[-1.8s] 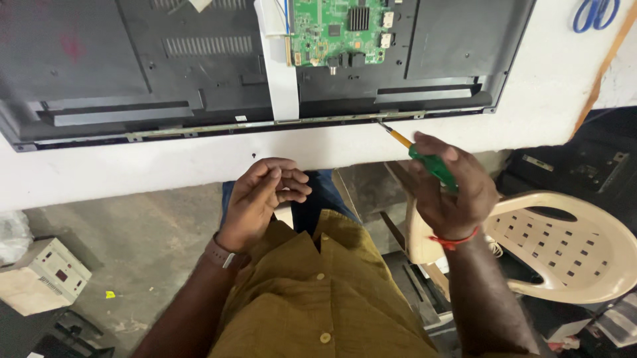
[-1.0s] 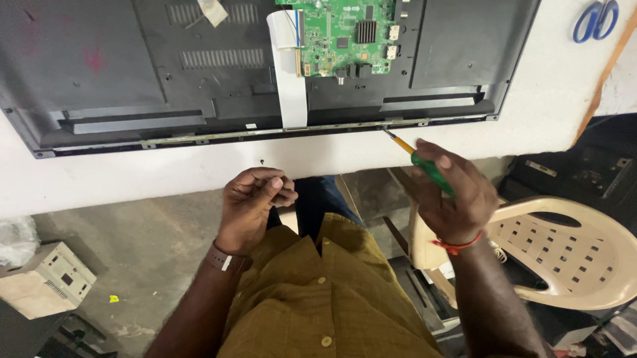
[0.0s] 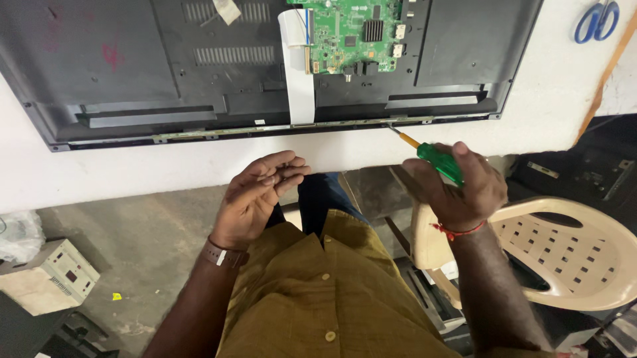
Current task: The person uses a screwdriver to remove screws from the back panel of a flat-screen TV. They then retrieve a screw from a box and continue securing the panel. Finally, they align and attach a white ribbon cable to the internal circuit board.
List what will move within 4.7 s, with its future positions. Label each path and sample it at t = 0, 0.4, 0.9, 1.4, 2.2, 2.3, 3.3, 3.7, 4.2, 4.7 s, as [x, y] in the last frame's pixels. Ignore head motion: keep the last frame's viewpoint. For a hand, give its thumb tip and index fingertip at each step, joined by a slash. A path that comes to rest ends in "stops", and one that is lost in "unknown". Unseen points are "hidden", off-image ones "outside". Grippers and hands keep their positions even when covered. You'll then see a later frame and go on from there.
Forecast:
green-handled screwdriver with yellow sleeve: [426, 153] [422, 154] [431, 181] [357, 193] [298, 197] [294, 195] [303, 189] [229, 185] [206, 178] [178, 184]
small black screw: hidden hidden hidden hidden [258, 169] [256, 167] [243, 155] [175, 149] [157, 146] [137, 154]
left hand: [271, 177]/[289, 155] [259, 173]/[290, 152] [222, 150]/[290, 140] [257, 169]/[274, 144] [246, 164]/[255, 161] [245, 164]/[254, 162] [240, 152]/[254, 149] [245, 149]/[257, 143] [246, 153]/[257, 150] [270, 174]/[256, 159]
right hand: [410, 164]/[455, 143] [416, 158]/[451, 149] [433, 176]/[502, 188] [367, 193]/[424, 167] [308, 204]/[343, 189] [306, 203]/[340, 187] [334, 194]/[306, 174] [250, 192]/[223, 196] [233, 184]/[197, 183] [213, 191]/[147, 196]

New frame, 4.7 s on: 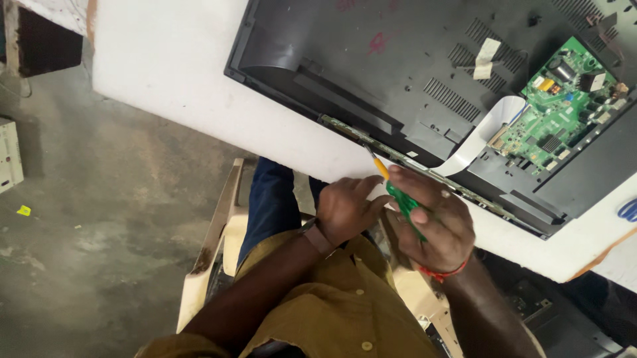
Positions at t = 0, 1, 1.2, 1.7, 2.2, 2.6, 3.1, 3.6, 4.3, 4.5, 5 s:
green-handled screwdriver with yellow sleeve: [396, 193] [395, 200] [385, 204] [369, 234] [367, 261] hidden hidden hidden hidden [389, 230] [519, 347]
left hand: [384, 199]/[379, 180] [332, 205]/[326, 205] [269, 205]/[264, 211] [242, 223]/[244, 229] [243, 223]/[246, 226] [244, 217]/[251, 220] [244, 214]/[251, 217] [239, 211]/[250, 216] [244, 215]/[250, 213] [250, 216]/[256, 215] [351, 218]/[363, 224]
right hand: [392, 206]/[414, 203] [370, 209]/[411, 196] [365, 202]/[397, 176] [365, 222]/[360, 219] [353, 245]/[364, 270] [351, 209]/[361, 169] [379, 220]/[366, 218] [388, 227]/[383, 253] [375, 204]/[364, 194] [395, 223]/[390, 220] [527, 352]/[624, 354]

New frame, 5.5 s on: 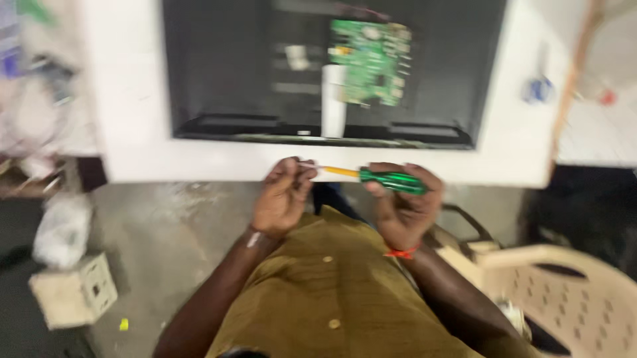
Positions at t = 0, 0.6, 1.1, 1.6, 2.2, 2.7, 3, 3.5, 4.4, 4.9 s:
green-handled screwdriver with yellow sleeve: [366, 176] [467, 180] [499, 165] [491, 156] [489, 145] [484, 146] [481, 157] [489, 156] [474, 154] [473, 155]
small black screw: [330, 169] [413, 156] [459, 143] [456, 139] [468, 124] [460, 132] [455, 136] hidden hidden hidden
left hand: [285, 161]/[294, 164] [391, 159]/[397, 162] [446, 152]/[452, 152] [446, 151]/[452, 152] [433, 164]/[435, 171] [355, 156]/[375, 169] [356, 139]/[387, 159] [346, 151]/[367, 161] [298, 189]/[305, 184] [283, 187]/[292, 185]
right hand: [371, 181]/[406, 160] [464, 194]/[502, 185] [494, 172]/[529, 171] [485, 163]/[520, 155] [478, 153]/[515, 140] [475, 152]/[511, 140] [472, 158]/[509, 149] [479, 159]/[509, 142] [463, 158]/[492, 137] [459, 156]/[496, 138]

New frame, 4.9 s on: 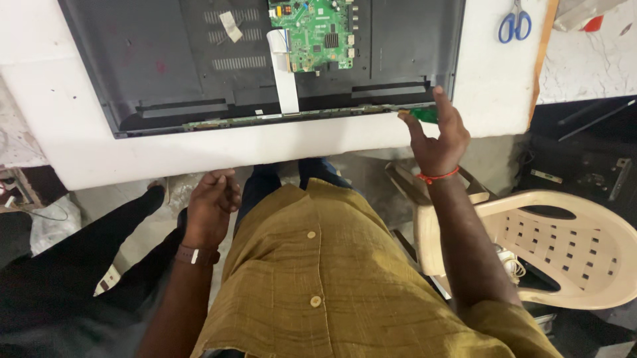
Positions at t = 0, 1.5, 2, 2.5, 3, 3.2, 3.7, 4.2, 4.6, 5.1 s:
green-handled screwdriver with yellow sleeve: [418, 114] [417, 114] [418, 123] [407, 138] [416, 134] [245, 165] [56, 129] [54, 56] [38, 56] [43, 57]
left hand: [222, 178]/[231, 174] [210, 187]/[215, 189] [203, 191]/[207, 194] [179, 217]/[184, 212] [118, 253]/[126, 248] [117, 255]/[128, 250] [81, 275]/[89, 270] outside outside outside
right hand: [406, 117]/[438, 92] [410, 115]/[435, 92] [414, 122]/[430, 118] [406, 130]/[422, 118] [424, 123]/[459, 97] [261, 136]/[251, 101] [86, 123]/[35, 88] [109, 72]/[58, 21] [94, 66]/[42, 20] [85, 61]/[37, 7]

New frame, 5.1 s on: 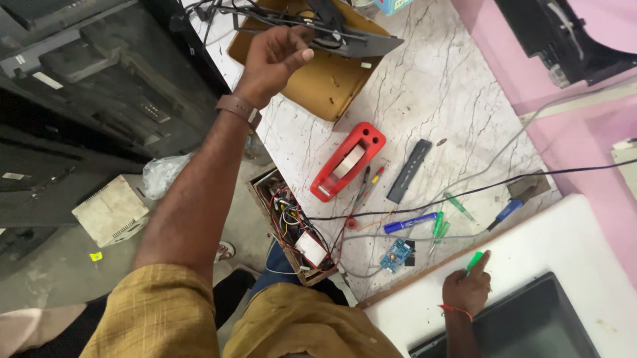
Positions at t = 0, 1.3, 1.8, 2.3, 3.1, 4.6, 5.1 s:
green-handled screwdriver with yellow sleeve: [470, 268] [486, 280] [486, 280] [486, 280] outside outside outside
black plastic tray with cables: [320, 34] [325, 60] [288, 5] [288, 5] [288, 5] hidden hidden
small black screw: hidden hidden hidden hidden [426, 339] outside outside
left hand: [311, 54]/[300, 55] [290, 86]/[294, 77] [379, 250]/[390, 242] [438, 301]/[438, 306] [422, 328]/[427, 329] outside outside
right hand: [460, 269]/[490, 249] [353, 194]/[351, 188] [388, 258]/[390, 252] [480, 279]/[504, 277] outside outside outside

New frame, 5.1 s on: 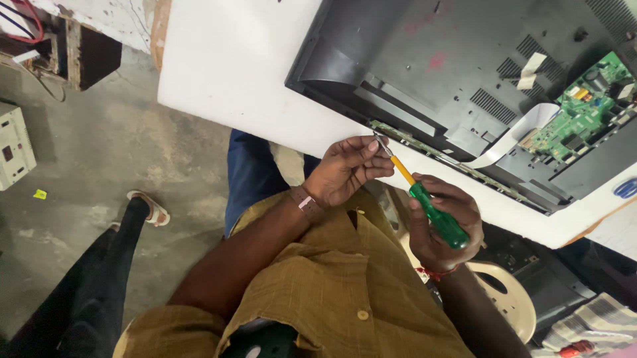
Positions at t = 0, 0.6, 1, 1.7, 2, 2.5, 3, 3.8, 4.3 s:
green-handled screwdriver with yellow sleeve: [421, 193] [417, 185] [409, 175] [419, 168] [419, 168] [420, 164] [413, 169] [411, 167] [415, 163]
small black screw: [375, 134] [377, 131] [377, 128] [387, 123] stops
left hand: [371, 144]/[384, 145] [373, 146]/[384, 149] [326, 130]/[299, 83] [332, 115]/[303, 25] [333, 113]/[301, 23] [333, 113]/[297, 20] stops
right hand: [411, 202]/[435, 201] [404, 192]/[429, 188] [383, 186]/[431, 198] [392, 185]/[432, 180] [389, 179]/[431, 177] [385, 174]/[442, 178] [388, 174]/[426, 177] [387, 178]/[429, 178] [383, 171]/[433, 172]

